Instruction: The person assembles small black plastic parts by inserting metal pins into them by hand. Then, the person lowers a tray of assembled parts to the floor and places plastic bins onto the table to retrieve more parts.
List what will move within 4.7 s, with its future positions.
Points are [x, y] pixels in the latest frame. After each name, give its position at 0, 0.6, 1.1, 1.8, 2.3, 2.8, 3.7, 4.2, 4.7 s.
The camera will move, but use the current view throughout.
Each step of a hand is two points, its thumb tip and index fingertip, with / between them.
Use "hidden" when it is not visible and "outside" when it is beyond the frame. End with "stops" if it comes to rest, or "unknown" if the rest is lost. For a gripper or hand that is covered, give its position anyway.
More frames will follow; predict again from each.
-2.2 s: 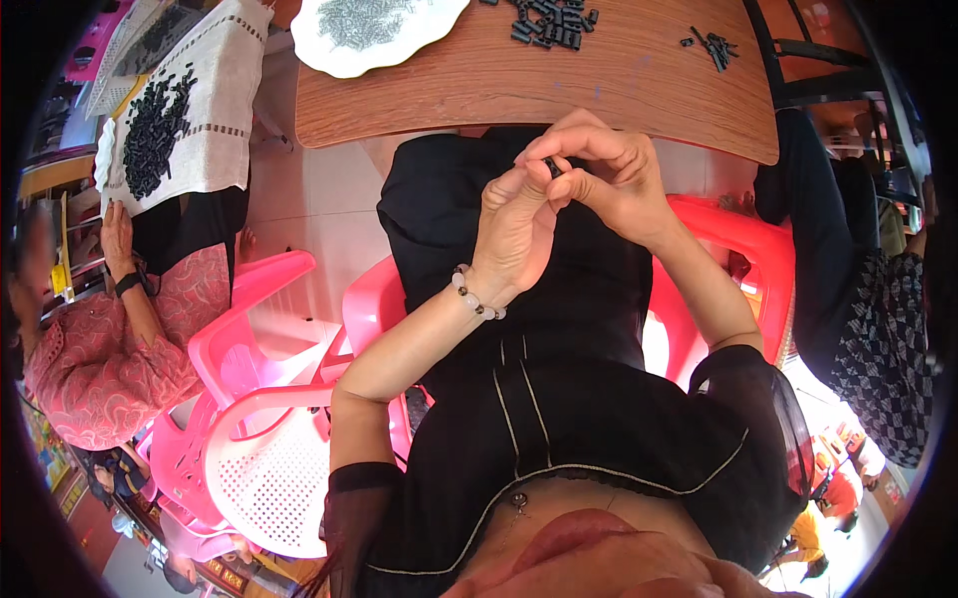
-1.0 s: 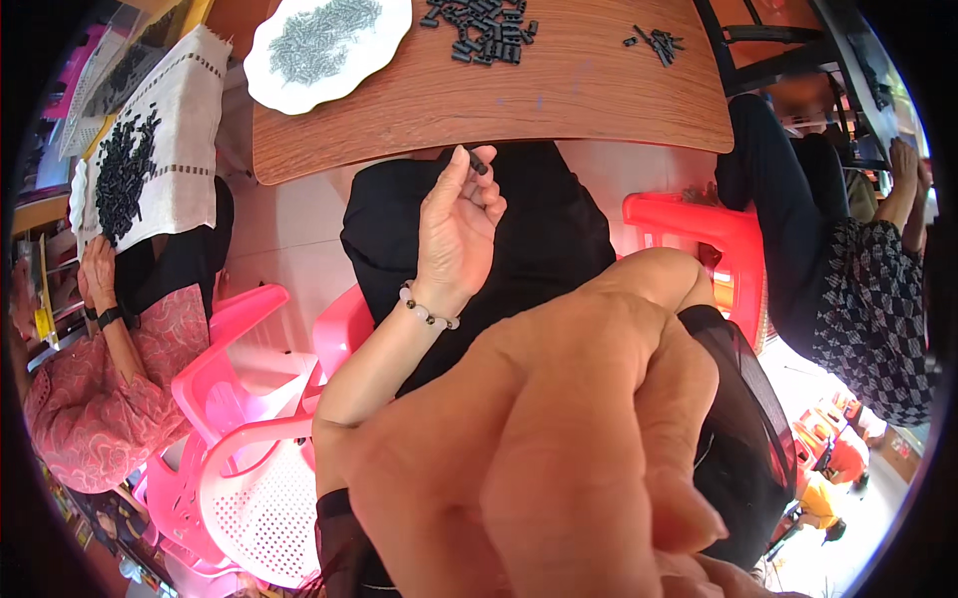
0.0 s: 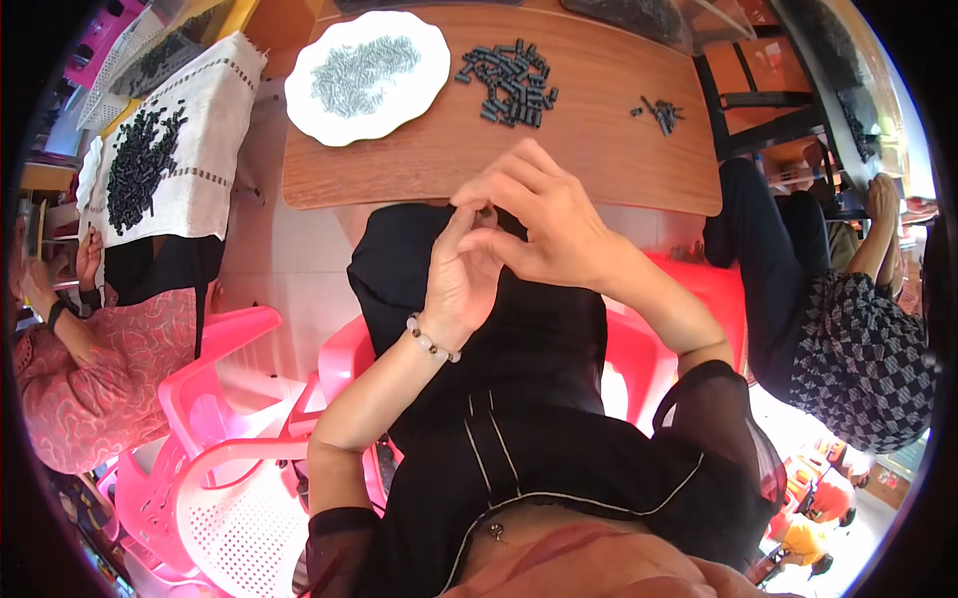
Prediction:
left hand: [462, 201]/[485, 190] [455, 194]/[482, 192] [567, 365]/[561, 365] [461, 243]/[491, 228] [470, 216]/[492, 199] [470, 203]/[495, 222] [475, 199]/[497, 223] stops
right hand: [476, 237]/[468, 204] [493, 202]/[490, 183] outside [563, 12]/outside [535, 71]/[537, 36] [548, 45]/[534, 27] [527, 103]/[521, 47] [564, 50]/[534, 36] [581, 39]/[538, 32]

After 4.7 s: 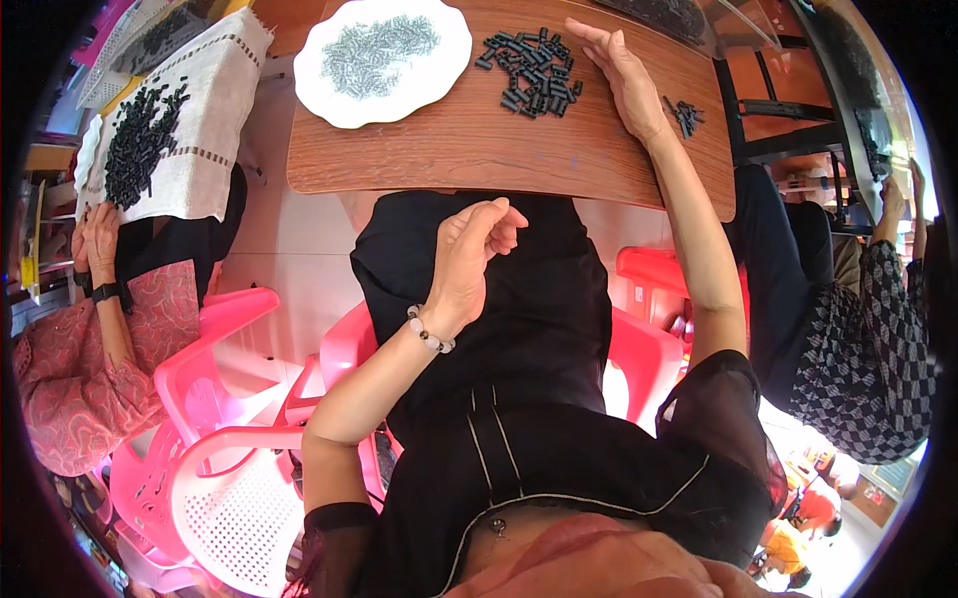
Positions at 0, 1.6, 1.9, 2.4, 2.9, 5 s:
pink scalloped tray of black parts: hidden hidden hidden hidden [252, 135] [344, 105]
left hand: [499, 201]/[519, 225] [490, 195]/[505, 211] [487, 196]/[501, 212] [414, 218]/[425, 246] [240, 225]/[253, 244] [334, 134]/[334, 133]
right hand: [616, 37]/[569, 25] [513, 40]/[502, 10] [516, 21]/[508, 16] [510, 25]/[499, 27] [481, 23]/[474, 26] [452, 3]/[461, 19]

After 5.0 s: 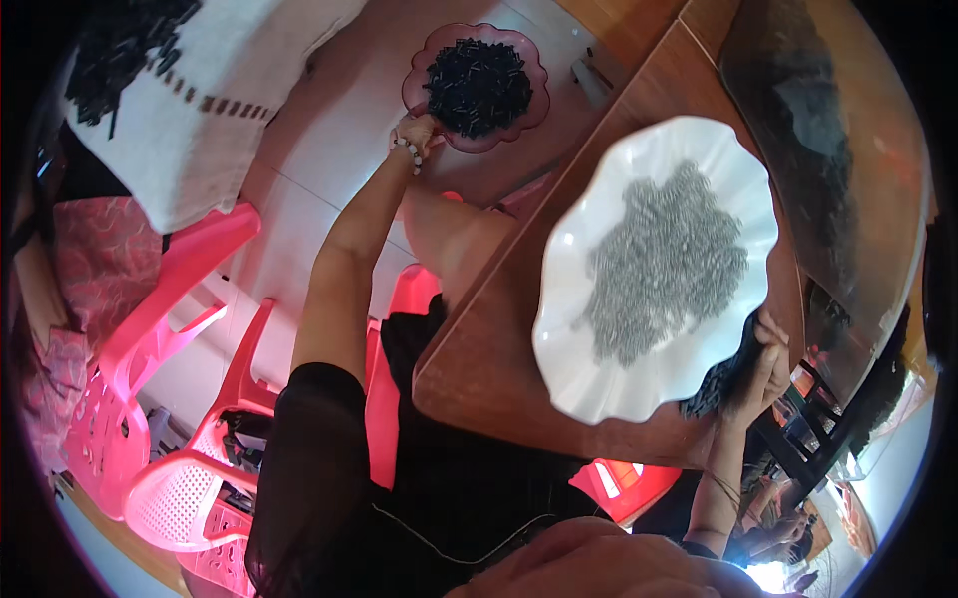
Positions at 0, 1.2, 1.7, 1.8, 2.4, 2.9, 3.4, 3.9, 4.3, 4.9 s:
pile of black plastic parts: [718, 383] [718, 383] [718, 383] [718, 383] [718, 383] [718, 383] [706, 394] [700, 394] [687, 381] [658, 404]
pink scalloped tray of black parts: [476, 87] [368, 407] [400, 471] [411, 470] [497, 494] [559, 501] [579, 497] [578, 493] stops
left hand: [437, 114]/[436, 109] [303, 430]/[290, 392] [322, 486]/[317, 453] [333, 485]/[329, 453] [424, 510]/[428, 475] [505, 513]/[517, 482] [534, 510]/[545, 474] [533, 507]/[543, 472] [534, 508]/[545, 472] [542, 502]/[549, 478]
right hand: [773, 349]/[751, 331] [734, 501]/[732, 473] [726, 501]/[725, 473] [729, 497]/[728, 469] [756, 512]/[743, 481] [754, 532]/[751, 482] [701, 543]/[727, 500] [683, 542]/[709, 505] [665, 516]/[690, 491] unknown

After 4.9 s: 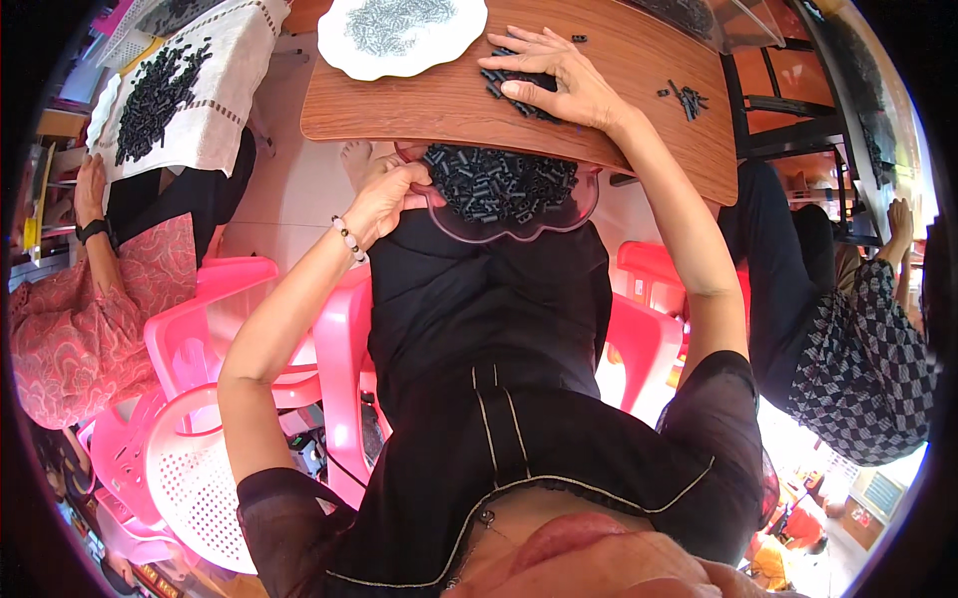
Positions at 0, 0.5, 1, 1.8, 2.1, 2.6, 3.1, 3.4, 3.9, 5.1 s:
pile of black plastic parts: [522, 93] [513, 117] [481, 152] hidden hidden hidden hidden hidden hidden hidden
pink scalloped tray of black parts: [498, 176] [497, 174] [490, 181] [492, 183] [495, 181] [493, 181] [486, 187] [482, 192] [487, 207] [485, 210]
left hand: [430, 175]/[431, 160] [430, 172]/[434, 154] [428, 172]/[434, 160] [423, 178]/[427, 172] [423, 176]/[427, 171] [423, 172]/[422, 174] [419, 181]/[421, 177] [415, 186]/[420, 177] [412, 204]/[420, 180] [411, 204]/[417, 180]

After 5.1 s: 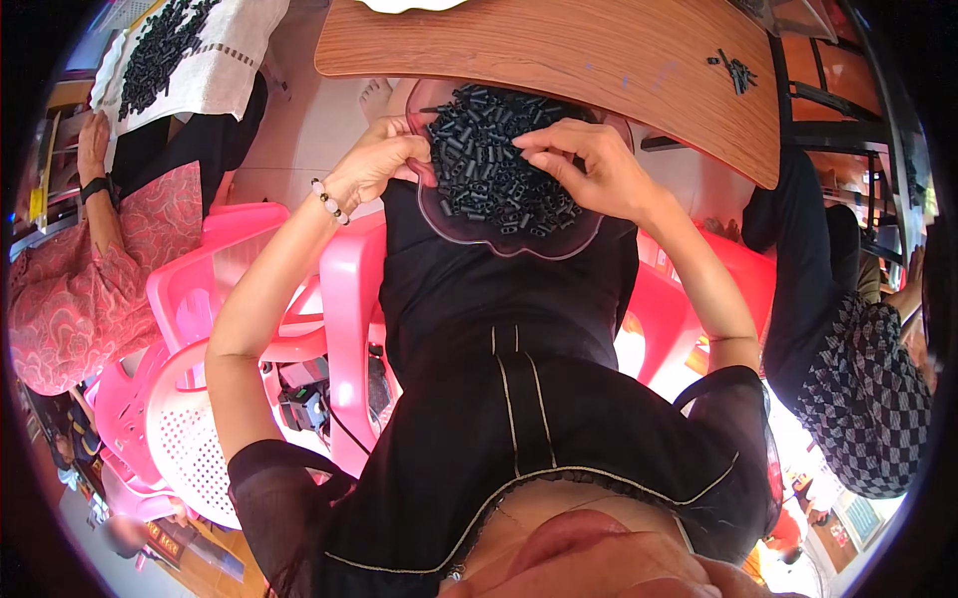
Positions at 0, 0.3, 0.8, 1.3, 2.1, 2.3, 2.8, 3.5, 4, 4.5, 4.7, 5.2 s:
pink scalloped tray of black parts: [512, 161] [510, 160] [503, 161] [459, 152] [292, 129] [270, 124] [301, 62] [369, 1] outside outside outside hidden
left hand: [429, 150]/[437, 124] [426, 150]/[436, 121] [421, 149]/[431, 126] [374, 150]/[381, 132] [262, 183]/[261, 175] [256, 176]/[256, 168] [294, 104]/[293, 103] [370, 30]/[366, 29] [395, 23]/[401, 22] [389, 37]/[398, 36] [358, 12]/[375, 8] outside
right hand: [540, 157]/[526, 142] [509, 156]/[488, 127] [511, 145]/[505, 132] [521, 111]/[510, 105] [500, 69]/[489, 69] [486, 65]/[478, 68] [466, 37]/[463, 44] [462, 15]/[457, 11] outside/[456, 1] outside outside outside

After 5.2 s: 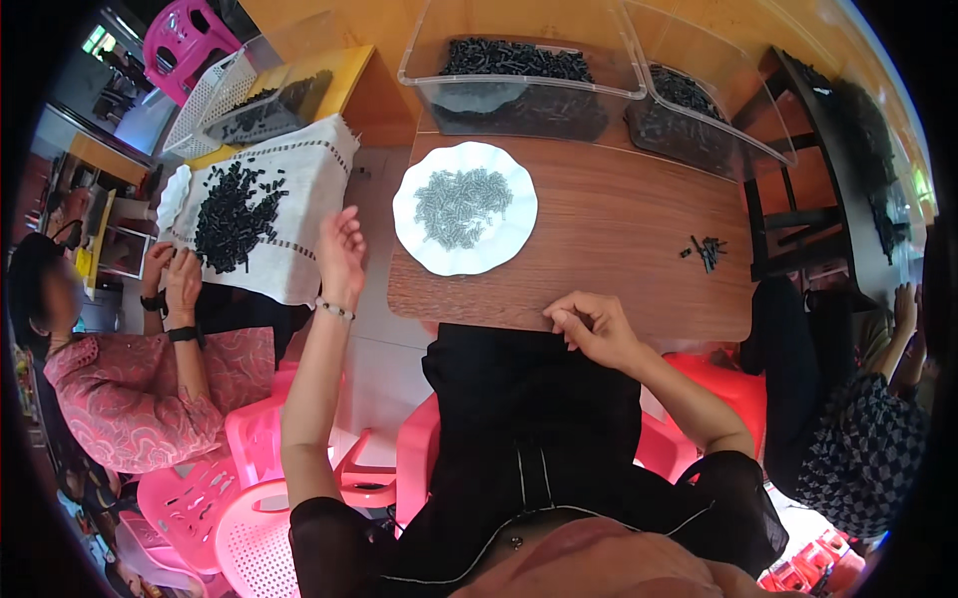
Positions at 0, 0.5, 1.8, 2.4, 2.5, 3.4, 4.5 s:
large clear plastic bin of black parts: [521, 75] [522, 68] [498, 56] [494, 62] [496, 62] [498, 63] [488, 61]
left hand: [336, 211]/[358, 208] [521, 58]/[525, 96] [510, 80]/[518, 93] [515, 129]/[523, 133] [515, 133]/[522, 137] [519, 146]/[526, 144] [513, 121]/[527, 126]
right hand: [558, 314]/[551, 317] [580, 334]/[571, 335] [614, 127]/[615, 113] [617, 165]/[616, 163] [624, 176]/[623, 173] [534, 59]/[554, 57] [536, 48]/[548, 78]

